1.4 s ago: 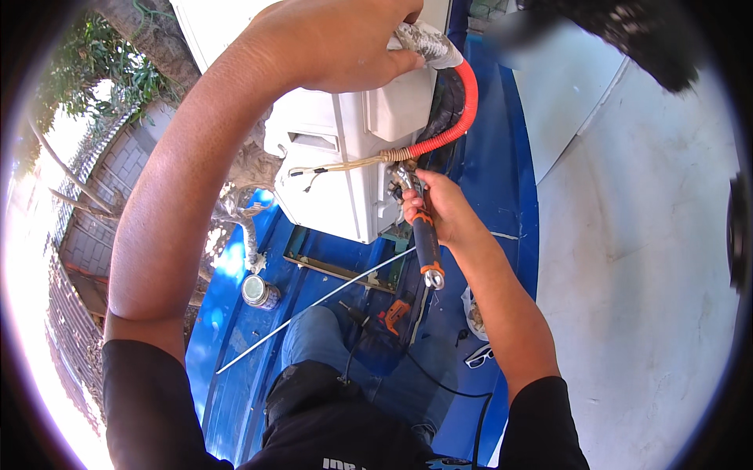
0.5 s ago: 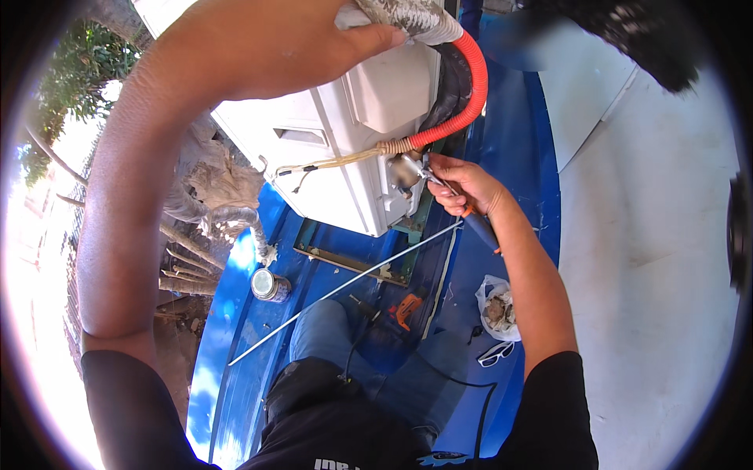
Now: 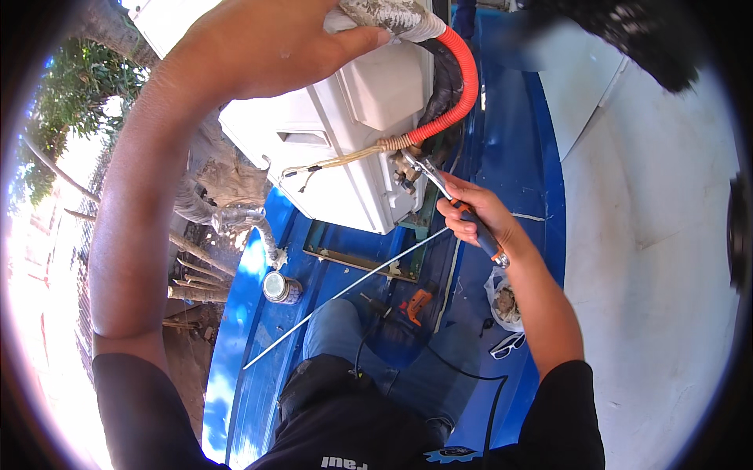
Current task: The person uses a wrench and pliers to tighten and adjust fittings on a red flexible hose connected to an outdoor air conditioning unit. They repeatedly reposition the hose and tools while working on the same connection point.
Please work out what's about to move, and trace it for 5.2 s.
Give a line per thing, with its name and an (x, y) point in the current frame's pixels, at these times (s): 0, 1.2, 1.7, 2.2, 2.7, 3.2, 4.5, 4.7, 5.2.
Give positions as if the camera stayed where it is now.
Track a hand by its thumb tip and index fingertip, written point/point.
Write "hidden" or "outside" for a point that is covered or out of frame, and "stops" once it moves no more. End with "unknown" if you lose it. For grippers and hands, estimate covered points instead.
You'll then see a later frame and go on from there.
adjustable wrench with black and orange handle: (454, 202) (495, 358) (396, 430) (264, 347) (272, 342) (264, 335) (290, 357) (297, 345) (360, 322)
adjustable wrench with black and orange handle: hidden (432, 433) (432, 433) (440, 423) (454, 423) (464, 355) (467, 217) (471, 228) (474, 226)
red corrugated hose and silver-wrapped pipe bundle: (421, 23) (443, 105) (379, 24) stops
left hand: (331, 54)/(354, 3) (430, 125)/(428, 3) (404, 410)/(421, 402) (264, 302)/(288, 312) (275, 305)/(295, 319) (270, 300)/(285, 315) (276, 317)/(298, 324) (288, 303)/(309, 310) (377, 291)/(368, 261)
right hand: (445, 179)/(426, 172) (481, 372)/(495, 344) (419, 453)/(428, 442) (425, 431)/(438, 434) (451, 420)/(452, 418) (457, 338)/(460, 329) (444, 200)/(459, 184) (443, 201)/(457, 176) (443, 205)/(451, 179)

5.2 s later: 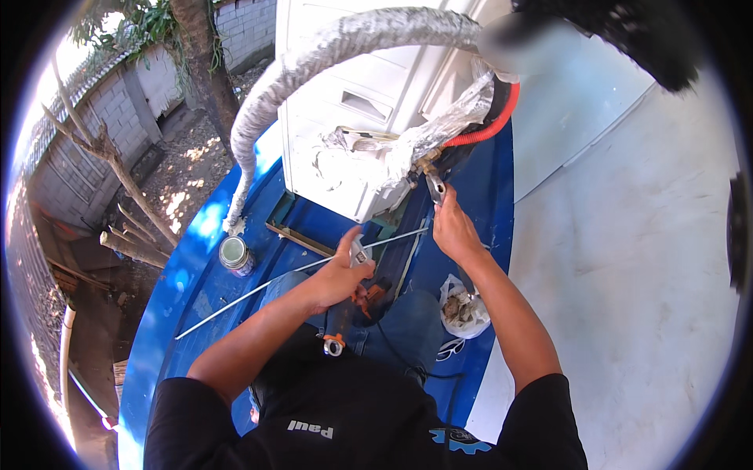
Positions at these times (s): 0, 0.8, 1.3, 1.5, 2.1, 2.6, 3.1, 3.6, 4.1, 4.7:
adjustable wrench with black and orange handle: (345, 294) (440, 273) (442, 269) (440, 266) (475, 216) (481, 221) (457, 200) (462, 196) stops
adjustable wrench with black and orange handle: (453, 229) (443, 213) (441, 221) (437, 231) (438, 231) (440, 231) (445, 231) (449, 231) (452, 226) (460, 222)
left hand: (373, 264)/(360, 238) (468, 254)/(461, 240) (466, 246)/(460, 244) (464, 247)/(457, 245) (465, 248)/(456, 237) (463, 246)/(461, 248) (465, 245)/(461, 245) (468, 243)/(462, 240) (465, 236)/(463, 234) (469, 235)/(465, 227)
right hand: (437, 205)/(447, 186) (423, 186)/(440, 185) (440, 198)/(456, 191) (455, 230)/(455, 238) (498, 194)/(494, 195) (467, 191)/(466, 205) (447, 181)/(445, 162) (444, 172)/(449, 163) (462, 190)/(465, 207) (467, 192)/(471, 218)

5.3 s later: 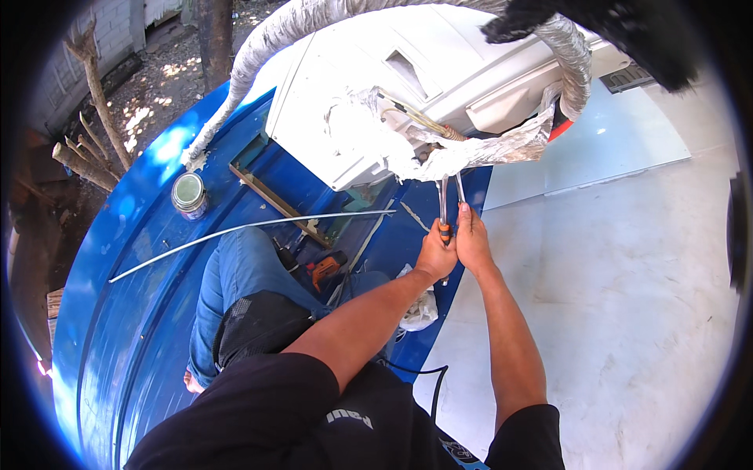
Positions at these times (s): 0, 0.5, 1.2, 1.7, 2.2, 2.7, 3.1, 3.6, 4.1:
adjustable wrench with black and orange handle: (464, 207) (467, 208) (455, 208) (443, 180) (445, 186) (442, 175) (445, 174) (447, 178) (451, 181)
adjustable wrench with black and orange handle: (444, 223) (444, 223) (431, 227) (426, 227) (426, 230) (429, 216) (431, 215) stops
left hand: (454, 236)/(449, 230) (453, 238)/(448, 233) (445, 232)/(440, 231) (443, 230)/(438, 239) (442, 233)/(439, 240) (441, 225)/(438, 231) stops
right hand: (465, 204)/(458, 212) (467, 206)/(459, 222) (449, 211)/(454, 210) (437, 181)/(438, 179) (434, 182)/(435, 178) (439, 172)/(432, 179) (444, 171)/(435, 179) (449, 175)/(438, 184) (454, 179)/(443, 200)

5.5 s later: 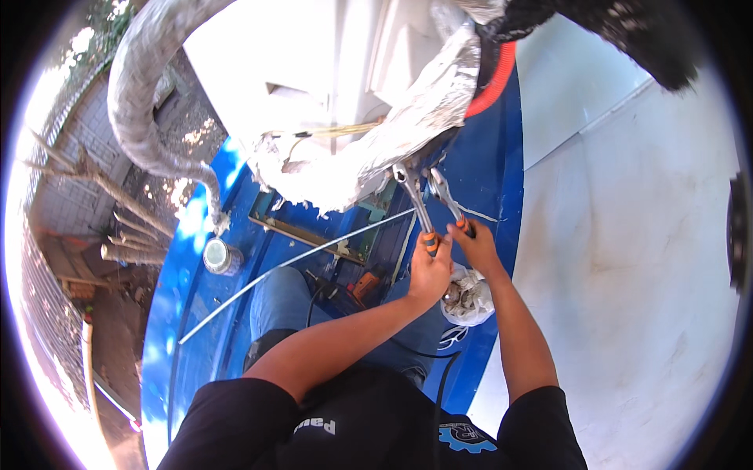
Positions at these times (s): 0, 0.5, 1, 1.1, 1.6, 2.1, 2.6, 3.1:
adjustable wrench with black and orange handle: (456, 214) (443, 364) (421, 379) (418, 378) (432, 370) stops
adjustable wrench with black and orange handle: (426, 228) (378, 208) (356, 198) (356, 196) (359, 195) (406, 264) (402, 292) (318, 395)
left hand: (448, 237)/(442, 242) (386, 198)/(381, 197) (368, 188)/(353, 189) (368, 185)/(353, 183) (374, 183)/(357, 178) (394, 232)/(394, 236) (364, 322)/(357, 271) (284, 323)/(335, 321)
right hand: (450, 229)/(457, 231) (434, 370)/(438, 378) (411, 387)/(417, 390) (408, 386)/(415, 388) (444, 339)/(452, 335) (414, 307)/(420, 274) (391, 279)/(384, 266) (304, 354)/(301, 356)

